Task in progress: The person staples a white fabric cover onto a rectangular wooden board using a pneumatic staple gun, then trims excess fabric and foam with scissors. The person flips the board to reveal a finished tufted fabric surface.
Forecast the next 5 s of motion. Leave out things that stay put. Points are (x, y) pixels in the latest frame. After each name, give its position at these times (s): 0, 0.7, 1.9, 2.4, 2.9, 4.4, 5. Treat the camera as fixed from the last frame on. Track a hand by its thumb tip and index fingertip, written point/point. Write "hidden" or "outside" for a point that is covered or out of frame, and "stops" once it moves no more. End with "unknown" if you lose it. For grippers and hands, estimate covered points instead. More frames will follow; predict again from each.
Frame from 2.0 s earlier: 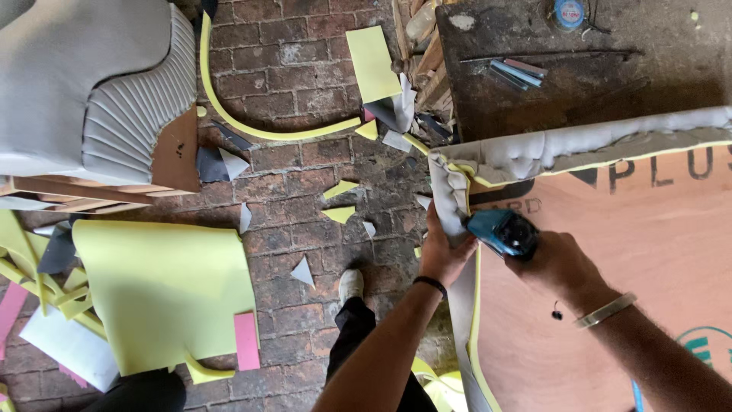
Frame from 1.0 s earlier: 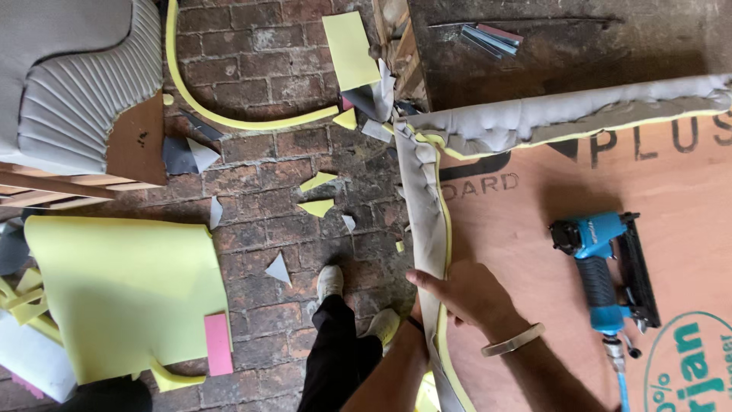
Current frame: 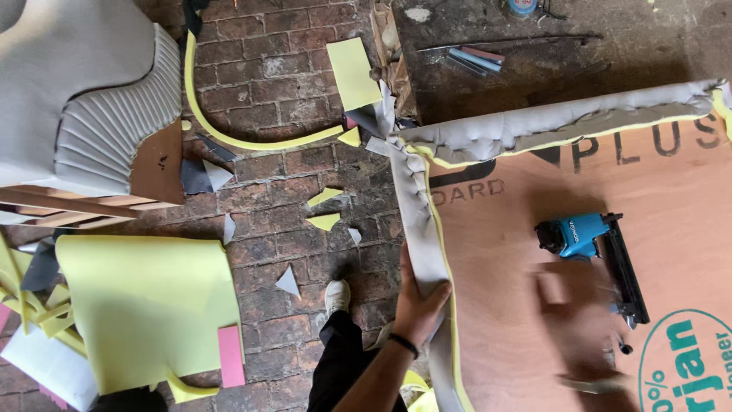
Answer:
blue pneumatic staple gun: (589, 254) (503, 259) (491, 264) (617, 269) (617, 263) stops
white fabric cover: (426, 257) (430, 261) (433, 250) (425, 250) (427, 265) (440, 278) (426, 266)
left hand: (449, 288)/(405, 245) (446, 276)/(402, 238) (462, 284)/(408, 235) (452, 271)/(429, 254) (448, 298)/(434, 285) (460, 301)/(447, 292) (422, 277)/(445, 279)
right hand: (509, 287)/(528, 276) (510, 277)/(521, 275) (494, 288)/(518, 295) (587, 286)/(623, 254) (581, 280)/(627, 248) (493, 337)/(514, 314) (429, 280)/(439, 297)

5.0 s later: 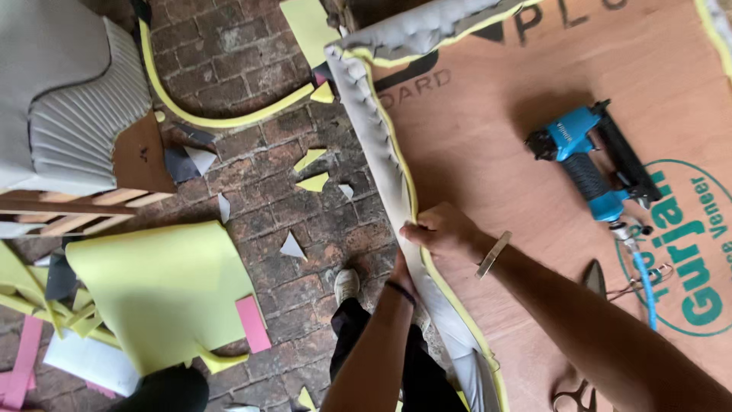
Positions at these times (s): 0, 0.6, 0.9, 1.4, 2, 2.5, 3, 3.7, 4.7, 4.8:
blue pneumatic staple gun: (592, 158) (592, 158) (592, 158) (580, 161) (452, 193) (449, 200) (461, 219) (632, 183) (671, 275) (671, 275)
white fabric cover: (403, 217) (399, 228) (409, 216) (414, 218) (414, 215) (416, 217) (418, 214) (418, 230) (420, 250) (420, 252)
left hand: (404, 232)/(428, 228) (410, 242)/(377, 216) (423, 235)/(381, 209) (434, 235)/(394, 204) (439, 232)/(389, 201) (441, 227)/(390, 197) (449, 229)/(393, 192) (449, 253)/(435, 245) (420, 265)/(448, 254) (426, 267)/(450, 257)
right hand: (402, 228)/(419, 244) (412, 246)/(415, 250) (496, 251)/(503, 243) (558, 196)/(609, 146) (464, 213)/(477, 209) (467, 219)/(483, 209) (481, 233)/(496, 227) (607, 203)/(642, 172) (417, 282)/(458, 289) (417, 290)/(455, 295)

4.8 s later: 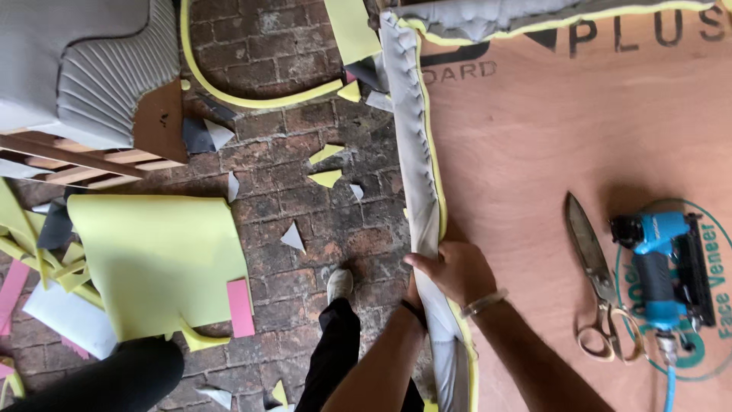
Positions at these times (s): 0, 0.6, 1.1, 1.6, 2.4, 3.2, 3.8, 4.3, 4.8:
blue pneumatic staple gun: (661, 263) (661, 263) (661, 263) (656, 222) (442, 233) (486, 250) (485, 298) (492, 296) (604, 360)
white fabric cover: (424, 235) (426, 238) (430, 220) (416, 205) (424, 228) (436, 232) (431, 265) stops
left hand: (426, 256)/(452, 254) (418, 262)/(420, 239) (432, 243)/(416, 208) (428, 232)/(403, 196) (443, 245)/(408, 199) (458, 273)/(413, 219) (459, 307)/(407, 249) (465, 314)/(434, 274) (459, 314)/(457, 305)
right hand: (412, 261)/(448, 277) (435, 258)/(448, 278) (650, 278)/(683, 287) (634, 248)/(687, 235) (464, 244)/(488, 242) (488, 274)/(501, 265) (488, 310)/(500, 301) (492, 318)/(502, 310) (572, 374)/(591, 376)

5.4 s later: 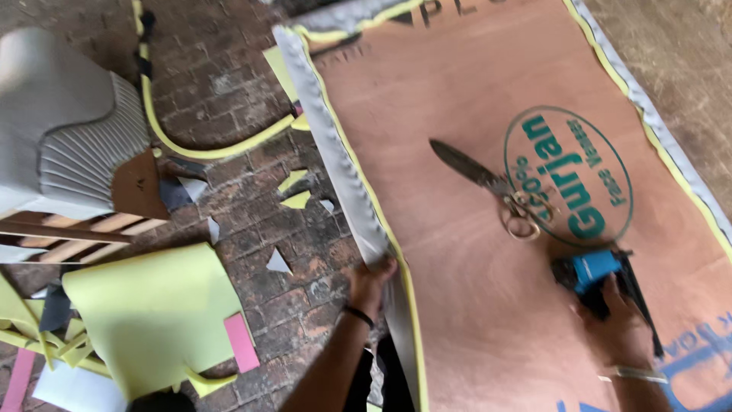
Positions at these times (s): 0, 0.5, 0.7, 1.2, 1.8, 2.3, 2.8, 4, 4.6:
blue pneumatic staple gun: (600, 280) (588, 301) (588, 301) (588, 301) (597, 288) (553, 286) (425, 273) (502, 305) (556, 342)
white fabric cover: (371, 240) (385, 283) (377, 292) (379, 314) (391, 292) (389, 284) (383, 279) (388, 299) (386, 305)
left hand: (395, 265)/(391, 261) (363, 298)/(395, 291) (385, 322)/(413, 312) (379, 352)/(384, 327) (421, 341)/(387, 305) (418, 325)/(382, 296) (418, 325)/(379, 296) (403, 338)/(379, 320) (402, 350)/(427, 362)
right hand: (575, 312)/(609, 283) (395, 322)/(417, 344) (374, 342)/(399, 349) (390, 358)/(381, 354) (566, 318)/(603, 292) (546, 310)/(558, 299) (439, 296)/(458, 292) (499, 324)/(514, 315) (373, 399)/outside

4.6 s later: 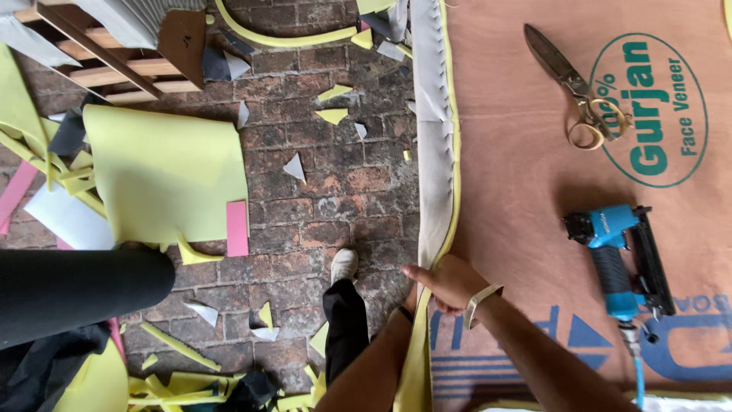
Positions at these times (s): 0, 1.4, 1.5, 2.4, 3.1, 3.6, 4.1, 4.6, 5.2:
blue pneumatic staple gun: (615, 254) (610, 245) (610, 245) (491, 241) (497, 292) (518, 294) (623, 321) stops
white fabric cover: (435, 212) (431, 216) (433, 221) (442, 235) (440, 233) (438, 232) (432, 238) (434, 254) (443, 268)
left hand: (428, 269)/(448, 287) (451, 266)/(420, 226) (450, 266)/(413, 227) (460, 282)/(419, 235) (466, 282)/(412, 230) (467, 291)/(428, 250) (422, 266)/(438, 267) (434, 316)/(457, 321) (452, 343)/(425, 300)
right hand: (408, 271)/(434, 301) (581, 285)/(630, 255) (575, 280)/(629, 247) (485, 241)/(502, 235) (488, 277)/(503, 262) (508, 282)/(529, 279) (513, 293)/(513, 295) (440, 338)/(453, 360) (457, 346)/(462, 357)

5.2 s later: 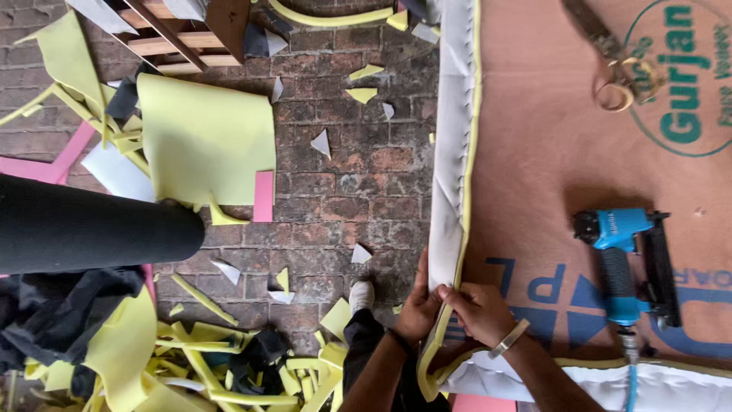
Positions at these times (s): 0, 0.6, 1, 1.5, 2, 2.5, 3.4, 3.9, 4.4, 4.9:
blue pneumatic staple gun: (627, 257) (589, 258) (508, 267) (537, 304) (592, 343) (571, 83) outside outside outside outside
white fabric cover: (447, 217) (450, 227) (454, 226) (459, 222) (471, 88) stops
left hand: (448, 287)/(427, 247) (461, 285)/(447, 244) (466, 287)/(446, 246) (469, 289)/(447, 245) (468, 284)/(458, 252) (481, 170)/(505, 102) outside outside outside outside
right hand: (453, 291)/(458, 305) (559, 256)/(581, 257) (502, 262)/(516, 252) (522, 285)/(529, 285) (559, 295)/(539, 283) (547, 167)/(532, 143) outside outside outside outside

